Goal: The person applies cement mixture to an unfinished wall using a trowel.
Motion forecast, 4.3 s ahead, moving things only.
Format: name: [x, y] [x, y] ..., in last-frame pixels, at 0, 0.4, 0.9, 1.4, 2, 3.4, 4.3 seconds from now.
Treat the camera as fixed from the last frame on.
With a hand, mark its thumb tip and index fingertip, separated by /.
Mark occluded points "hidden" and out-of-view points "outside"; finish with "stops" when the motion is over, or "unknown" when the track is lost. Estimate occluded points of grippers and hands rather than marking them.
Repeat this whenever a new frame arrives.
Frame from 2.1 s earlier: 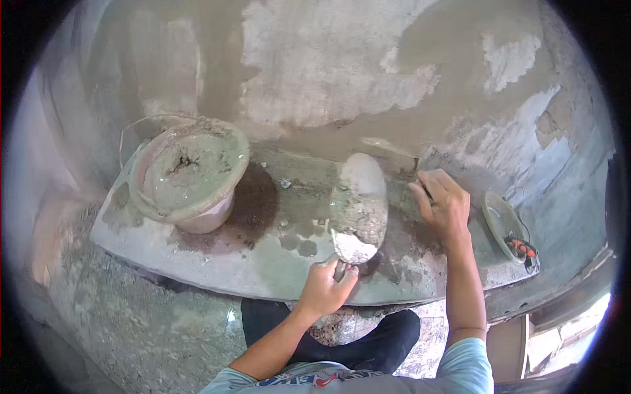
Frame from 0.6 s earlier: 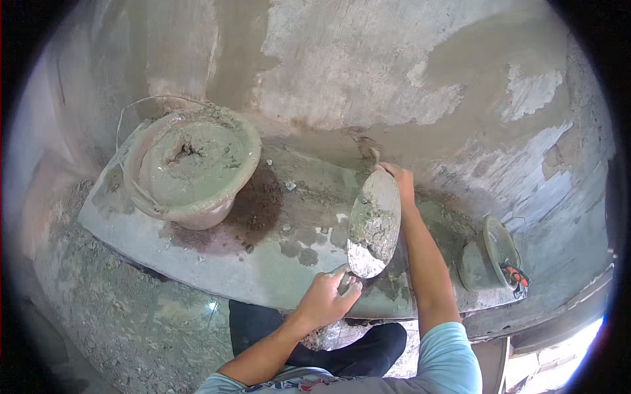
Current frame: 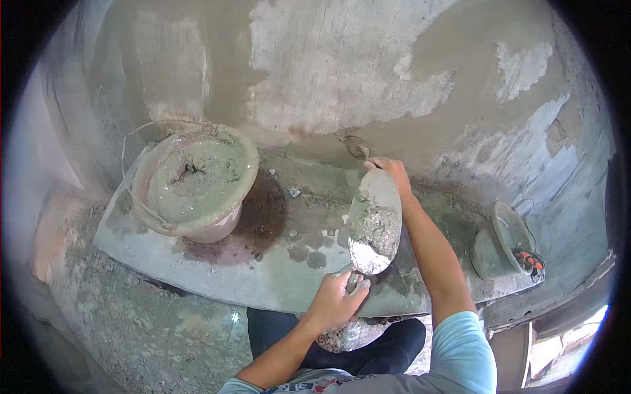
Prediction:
large oval-bladed trowel: [375, 225] [378, 225] [377, 224] [379, 224] [386, 224] [379, 223] [297, 218]
small pointed trowel: [359, 149] [389, 142] [347, 161] [416, 146] [341, 162] [360, 148] [373, 155]
left hand: [368, 284]/[361, 281] [369, 284]/[362, 282] [370, 283]/[361, 281] [370, 284]/[363, 281] [372, 283]/[363, 281] [369, 282]/[365, 274] [332, 271]/[325, 275]
right hand: [371, 166]/[373, 165] [396, 162]/[393, 164] [363, 178]/[364, 174] [418, 167]/[417, 168] [352, 173]/[358, 173] [373, 165]/[380, 162] [378, 171]/[385, 171]

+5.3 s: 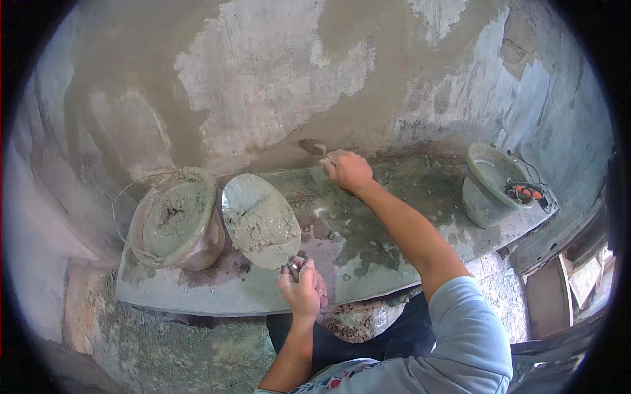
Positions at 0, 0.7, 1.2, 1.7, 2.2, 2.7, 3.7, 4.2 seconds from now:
large oval-bladed trowel: [263, 224] [279, 216] [286, 215] [286, 213] [286, 217] [289, 215] [295, 213] [294, 212]
small pointed trowel: [315, 148] [316, 179] [311, 178] [353, 130] [350, 130] [331, 133] [326, 139] [346, 139]
left hand: [310, 261]/[306, 266] [320, 259]/[316, 263] [326, 260]/[321, 264] [324, 259]/[319, 263] [322, 262]/[317, 268] [324, 262]/[319, 265] stops
right hand: [326, 163]/[334, 162] [352, 198]/[352, 183] [351, 195]/[355, 182] [370, 152]/[375, 147] [366, 140]/[372, 139] [345, 148]/[353, 146] [340, 151]/[345, 152] [357, 148]/[360, 148]

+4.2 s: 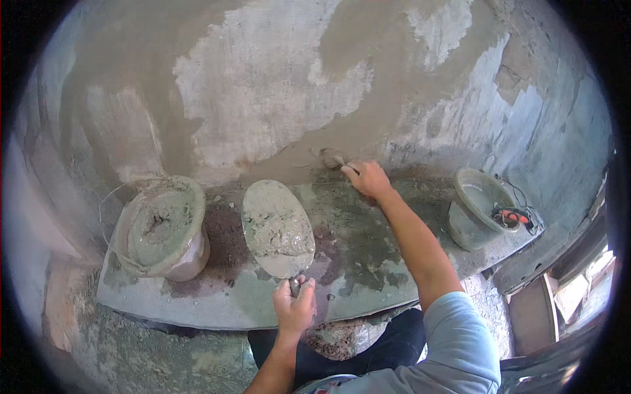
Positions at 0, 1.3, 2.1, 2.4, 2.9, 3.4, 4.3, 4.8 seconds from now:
small pointed trowel: [333, 160] [314, 163] [407, 123] [328, 159] [395, 124] [322, 172] [346, 164] [332, 175]
right hand: [344, 170]/[347, 169] [331, 169]/[334, 173] [404, 140]/[399, 144] [341, 170]/[342, 172] [399, 139]/[400, 137] [336, 179]/[339, 180] [362, 172]/[366, 173] [347, 180]/[352, 178]

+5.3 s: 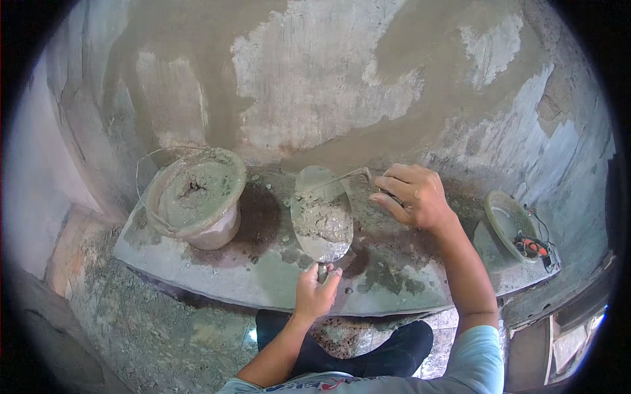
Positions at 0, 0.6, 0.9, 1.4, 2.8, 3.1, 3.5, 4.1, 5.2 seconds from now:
small pointed trowel: [345, 176] [375, 149] [423, 145] [410, 164] [416, 148] [422, 142] [389, 155] [396, 143] [475, 112]
right hand: [378, 197]/[383, 184] [398, 178]/[407, 168] [429, 170]/[435, 167] [421, 180]/[427, 178] [426, 162]/[430, 165] [430, 160]/[428, 165] [399, 167]/[404, 167] [406, 159]/[403, 161] [475, 124]/[464, 132]

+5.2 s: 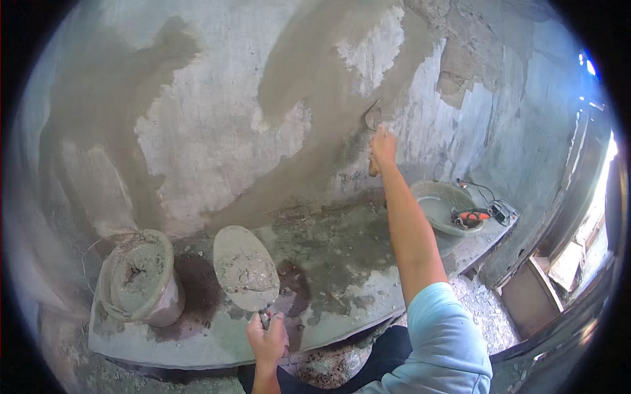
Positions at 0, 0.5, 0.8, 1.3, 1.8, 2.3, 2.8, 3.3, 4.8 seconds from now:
small pointed trowel: [373, 118] [351, 115] [330, 97] [327, 151] [334, 128] [346, 89] [336, 161] [319, 201] [272, 233]
right hand: [376, 129]/[368, 141] [354, 128]/[355, 137] [346, 108]/[353, 114] [347, 145]/[353, 146] [348, 125]/[355, 127] [355, 102]/[361, 107] [347, 172]/[353, 173] [336, 201]/[343, 199] [308, 236]/[308, 225]

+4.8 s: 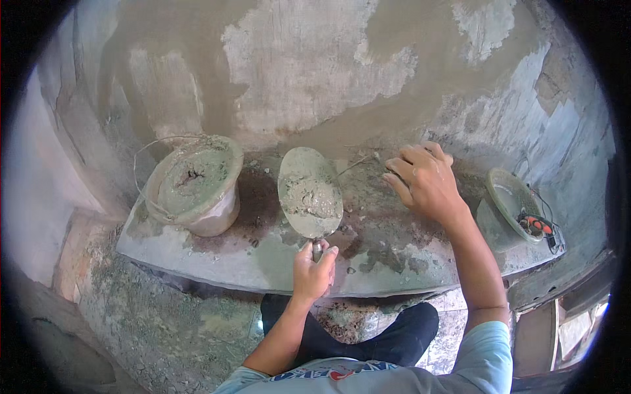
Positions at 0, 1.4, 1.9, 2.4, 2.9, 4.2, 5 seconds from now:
large oval-bladed trowel: [311, 196] [315, 196] [316, 196] [317, 195] [316, 195] [305, 210] [189, 260]
small pointed trowel: [357, 164] [425, 122] [411, 126] [428, 125] [423, 129] [399, 121] [446, 222]
left hand: [335, 248]/[327, 251] [335, 250]/[329, 254] [335, 249]/[330, 253] [336, 249]/[330, 253] [336, 250]/[330, 253] [333, 260]/[330, 268] [236, 358]/[230, 385]
right hand: [392, 177]/[394, 167] [436, 139]/[430, 145] [424, 139]/[421, 144] [439, 139]/[437, 145] [434, 142]/[434, 149] [418, 135]/[414, 151] [458, 243]/[451, 242]

